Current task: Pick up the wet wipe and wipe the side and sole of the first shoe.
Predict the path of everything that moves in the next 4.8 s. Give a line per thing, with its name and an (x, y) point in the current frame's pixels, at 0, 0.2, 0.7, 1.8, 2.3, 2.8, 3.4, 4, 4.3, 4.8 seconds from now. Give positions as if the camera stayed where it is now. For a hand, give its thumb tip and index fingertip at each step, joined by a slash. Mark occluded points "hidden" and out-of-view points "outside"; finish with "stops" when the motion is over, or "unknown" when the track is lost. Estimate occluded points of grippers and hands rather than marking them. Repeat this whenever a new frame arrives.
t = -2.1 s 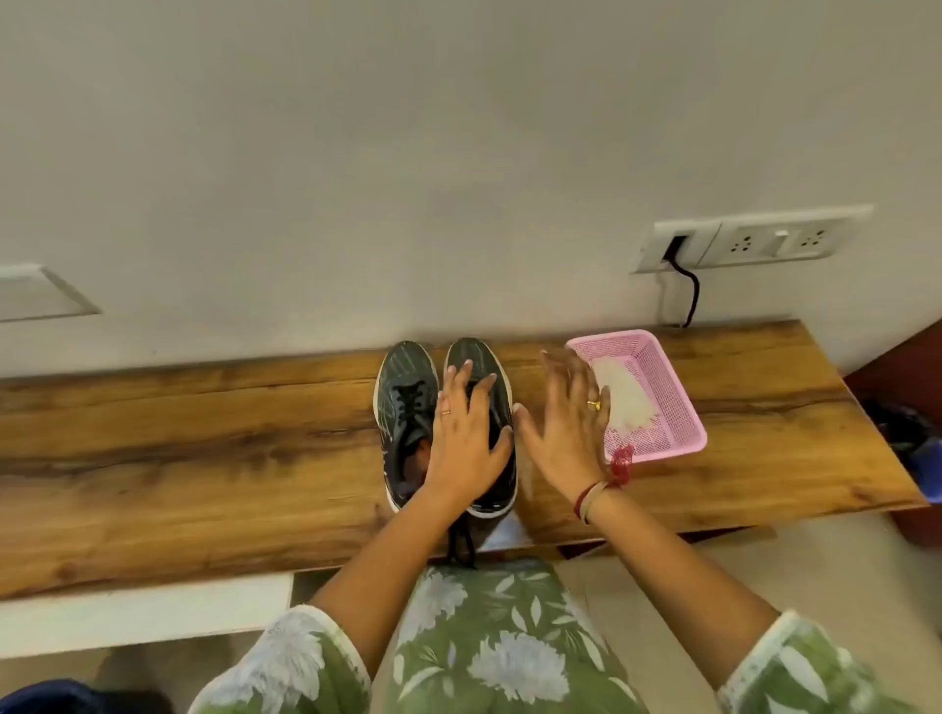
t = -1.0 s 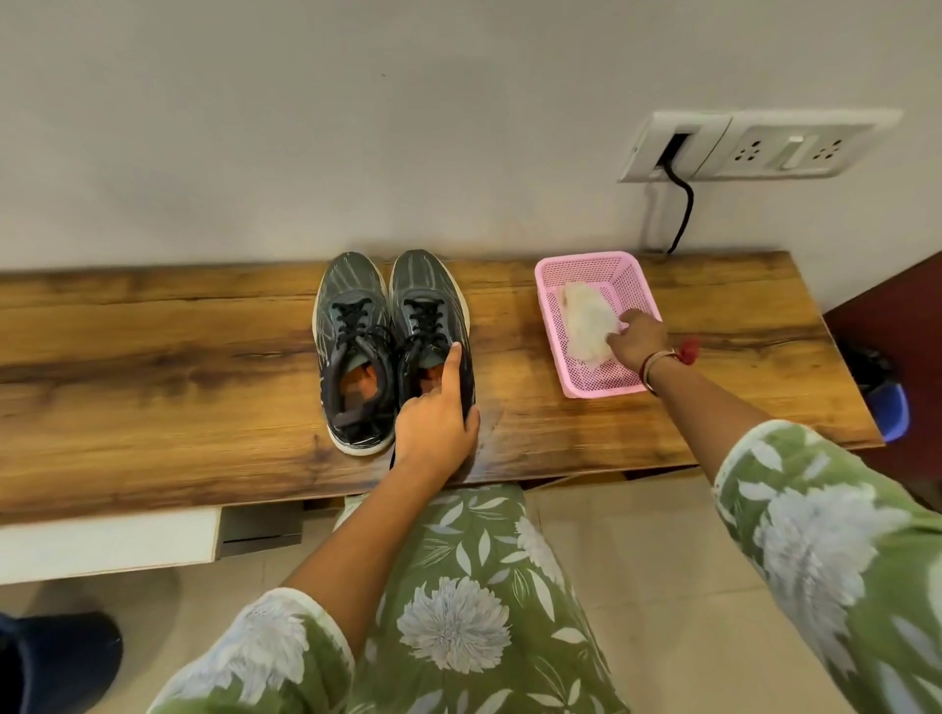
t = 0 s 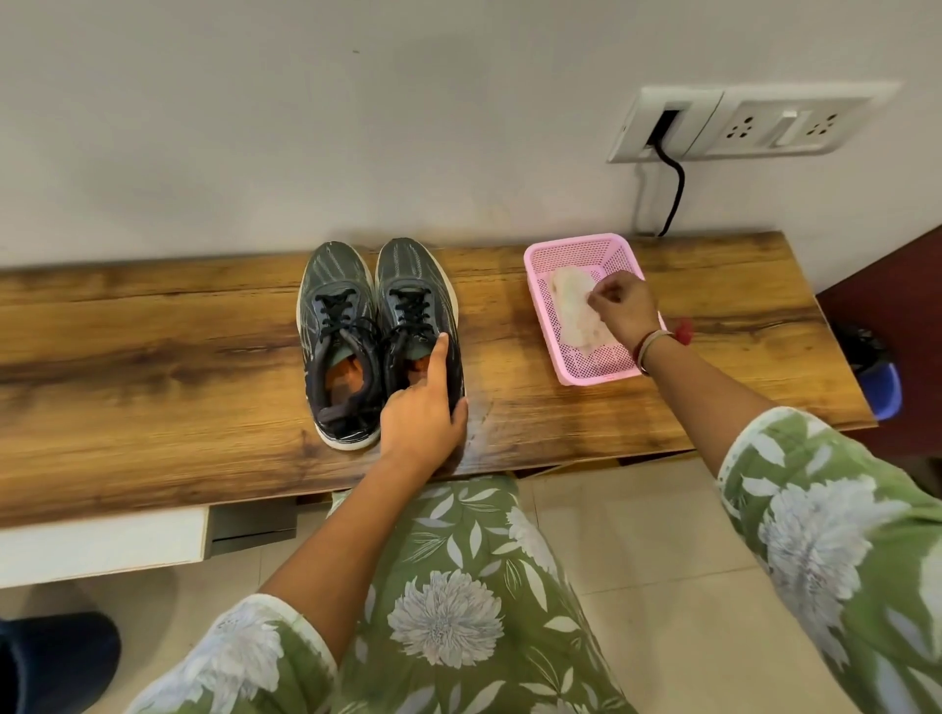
black and grey sneaker: (418, 327) (418, 327) (418, 327) (412, 338) (415, 440) (423, 503) (473, 533) (524, 430) (605, 460) hidden
white wet wipe: (577, 305) (587, 295) (611, 290) (491, 411) hidden hidden hidden hidden hidden hidden
left hand: (460, 391)/(430, 329) (460, 392)/(430, 330) (461, 393)/(431, 328) (446, 391)/(433, 392) (400, 429)/(414, 415) (439, 450)/(443, 463) (480, 516)/(469, 437) (480, 462)/(479, 395) (558, 337)/(544, 345) unknown
right hand: (594, 298)/(596, 294) (616, 299)/(610, 286) (605, 264)/(619, 256) (549, 366)/(512, 356) (588, 549)/(549, 429) (667, 589)/(595, 422) unknown

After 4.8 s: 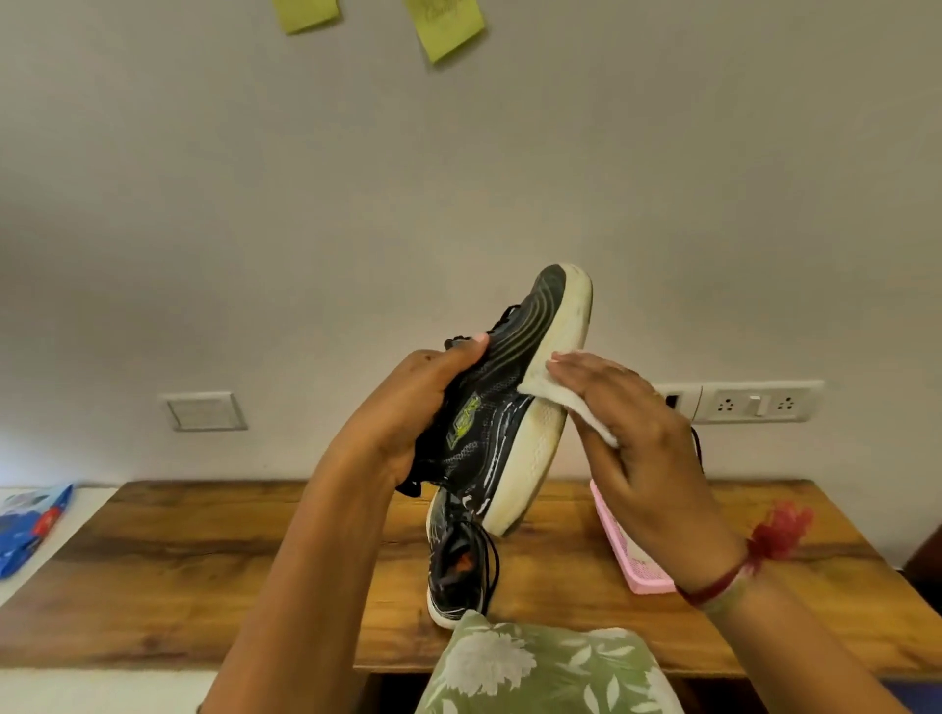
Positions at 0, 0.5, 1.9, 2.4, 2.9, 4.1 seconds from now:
black and grey sneaker: (503, 397) (520, 417) (536, 431) (536, 461) (530, 449) (537, 455)
white wet wipe: (562, 396) (523, 485) (505, 526) (616, 448) (542, 551) (510, 569)
left hand: (491, 338)/(509, 382) (507, 369)/(522, 418) (510, 383)/(544, 422) (511, 397)/(542, 433) (500, 393)/(529, 428) (501, 399)/(538, 428)
right hand: (577, 407)/(548, 360) (551, 513)/(506, 452) (536, 540)/(497, 469) (604, 447)/(577, 415) (556, 554)/(526, 507) (537, 555)/(502, 520)

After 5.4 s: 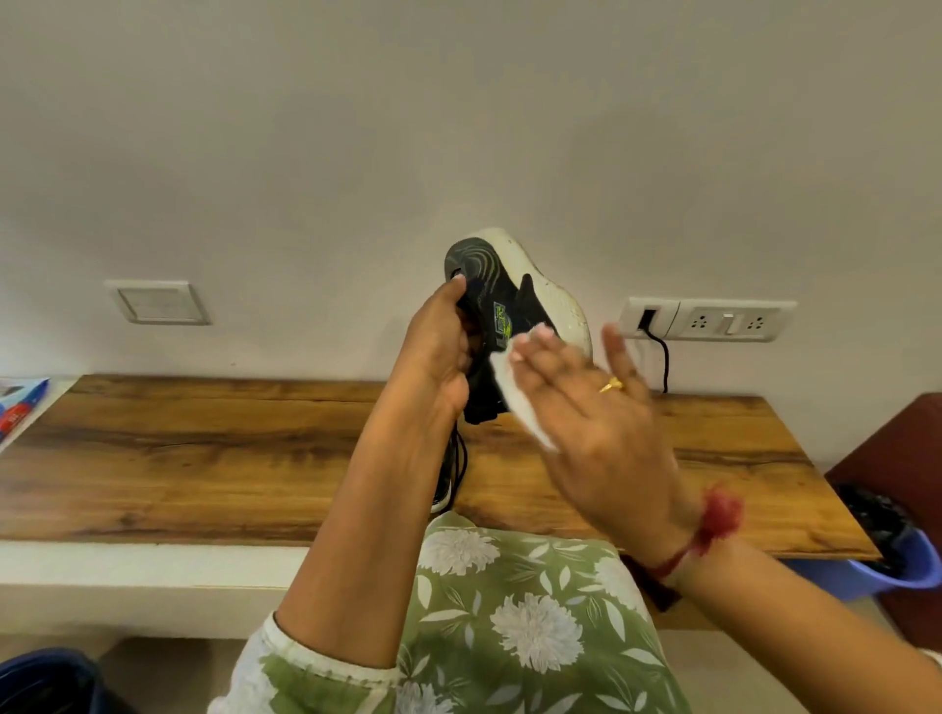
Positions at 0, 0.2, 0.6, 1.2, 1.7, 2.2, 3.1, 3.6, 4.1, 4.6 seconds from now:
black and grey sneaker: (509, 317) (509, 324) (508, 334) (501, 404) (511, 402) (526, 395) (537, 394) (534, 395) (536, 383) (540, 391)
white wet wipe: (515, 392) (504, 424) (561, 447) (629, 395) (530, 412) (533, 407) (510, 419) (499, 453) (503, 429) (499, 416)
left hand: (464, 279)/(504, 292) (456, 285)/(496, 298) (469, 267)/(515, 300) (471, 434)/(491, 417) (502, 341)/(527, 363) (506, 318)/(541, 357) (477, 283)/(490, 383) (474, 290)/(479, 388) (472, 290)/(499, 383) (482, 293)/(540, 378)
right hand: (539, 398)/(525, 344) (537, 419)/(505, 373) (549, 436)/(526, 385) (619, 383)/(613, 359) (539, 441)/(523, 378) (544, 439)/(525, 376) (535, 443)/(510, 379) (527, 479)/(494, 414) (528, 454)/(500, 392) (526, 442)/(495, 379)

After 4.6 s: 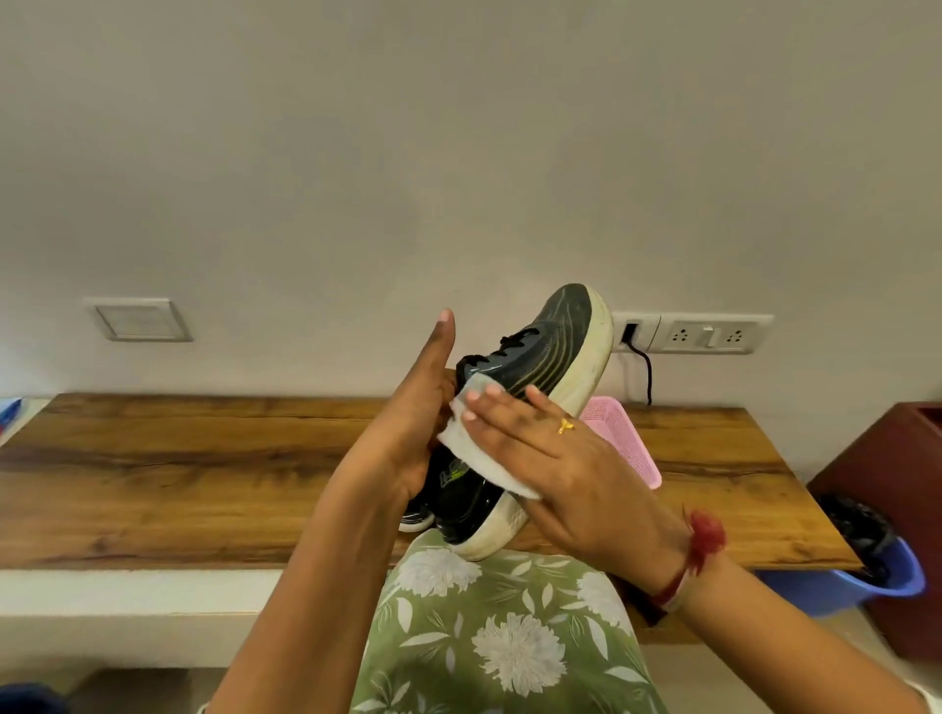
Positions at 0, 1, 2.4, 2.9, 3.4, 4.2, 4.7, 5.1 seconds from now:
black and grey sneaker: (515, 409) (511, 408) (497, 430) (493, 428) (492, 426) (495, 431) (477, 426) (477, 427)
white wet wipe: (475, 434) (480, 416) (502, 441) (499, 422) (509, 409) (476, 420) (596, 339) (500, 433)
left hand: (457, 313)/(516, 396) (451, 308)/(510, 390) (471, 336)/(503, 374) (461, 342)/(497, 403) (467, 341)/(492, 403) (465, 330)/(507, 396) (450, 341)/(491, 387) (443, 342)/(487, 390)
right hand: (502, 460)/(471, 397) (502, 442)/(471, 381) (508, 443)/(476, 392) (517, 447)/(488, 399) (525, 431)/(503, 387) (491, 440)/(472, 392) (596, 343)/(581, 307) (522, 463)/(490, 408)

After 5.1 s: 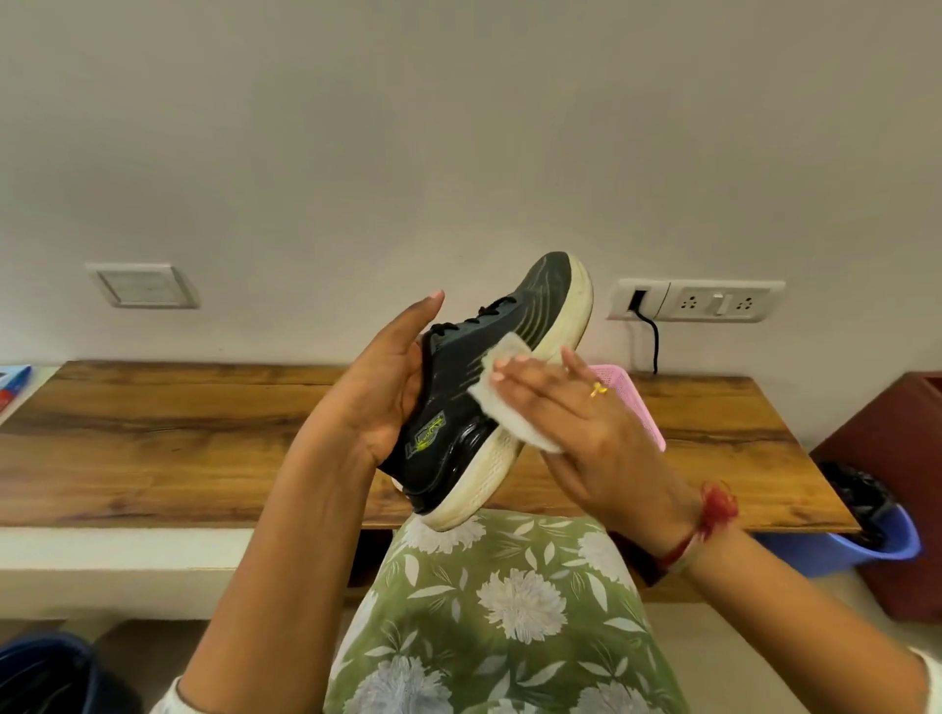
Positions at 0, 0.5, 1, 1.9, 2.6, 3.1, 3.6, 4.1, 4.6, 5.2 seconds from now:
black and grey sneaker: (486, 386) (504, 386) (502, 381) (491, 370) (498, 379) (498, 389) (506, 387) (495, 396) (493, 395) (491, 389)
white wet wipe: (508, 392) (471, 400) (470, 427) (483, 458) (546, 364) (488, 383) (462, 396) (577, 321) (511, 378) (528, 369)
left hand: (451, 298)/(495, 349) (477, 289)/(515, 351) (470, 292)/(519, 357) (443, 282)/(497, 336) (476, 354)/(486, 363) (450, 290)/(499, 357) (448, 282)/(496, 353) (442, 290)/(485, 363) (435, 288)/(493, 363) (429, 286)/(496, 356)
right hand: (530, 420)/(498, 367) (499, 420)/(468, 367) (489, 443)/(447, 400) (512, 472)/(482, 423) (561, 400)/(546, 335) (517, 414)/(492, 352) (493, 423)/(460, 362) (586, 338)/(574, 288) (534, 401)/(508, 350) (544, 399)/(526, 344)

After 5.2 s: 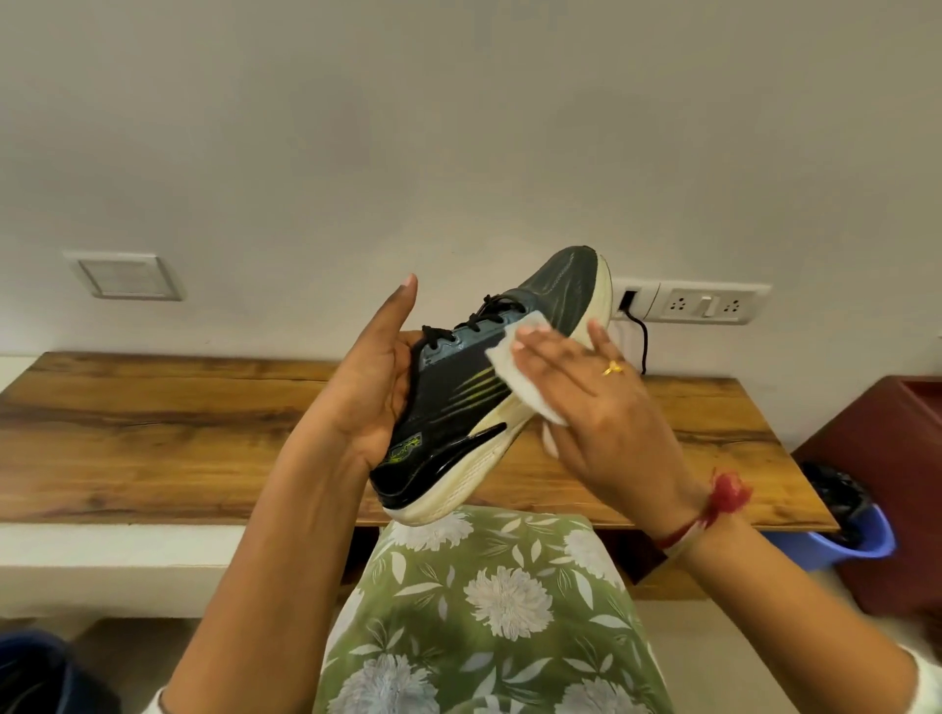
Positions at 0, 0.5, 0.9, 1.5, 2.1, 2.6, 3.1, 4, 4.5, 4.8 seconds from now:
white wet wipe: (520, 367) (511, 402) (462, 386) (460, 383) (490, 402) (471, 401) (468, 387) (529, 389) (475, 431) (465, 439)
left hand: (422, 281)/(488, 353) (419, 280)/(480, 351) (427, 289)/(488, 357) (422, 287)/(483, 355) (435, 308)/(476, 353) (436, 303)/(485, 351) (442, 297)/(495, 360) (425, 303)/(475, 356) stops
right hand: (536, 397)/(518, 342) (518, 405)/(488, 353) (492, 418)/(456, 364) (491, 411)/(459, 359) (510, 437)/(482, 381) (496, 429)/(465, 371) (498, 414)/(467, 353) (550, 414)/(530, 363) (501, 439)/(478, 394) (494, 457)/(467, 404)

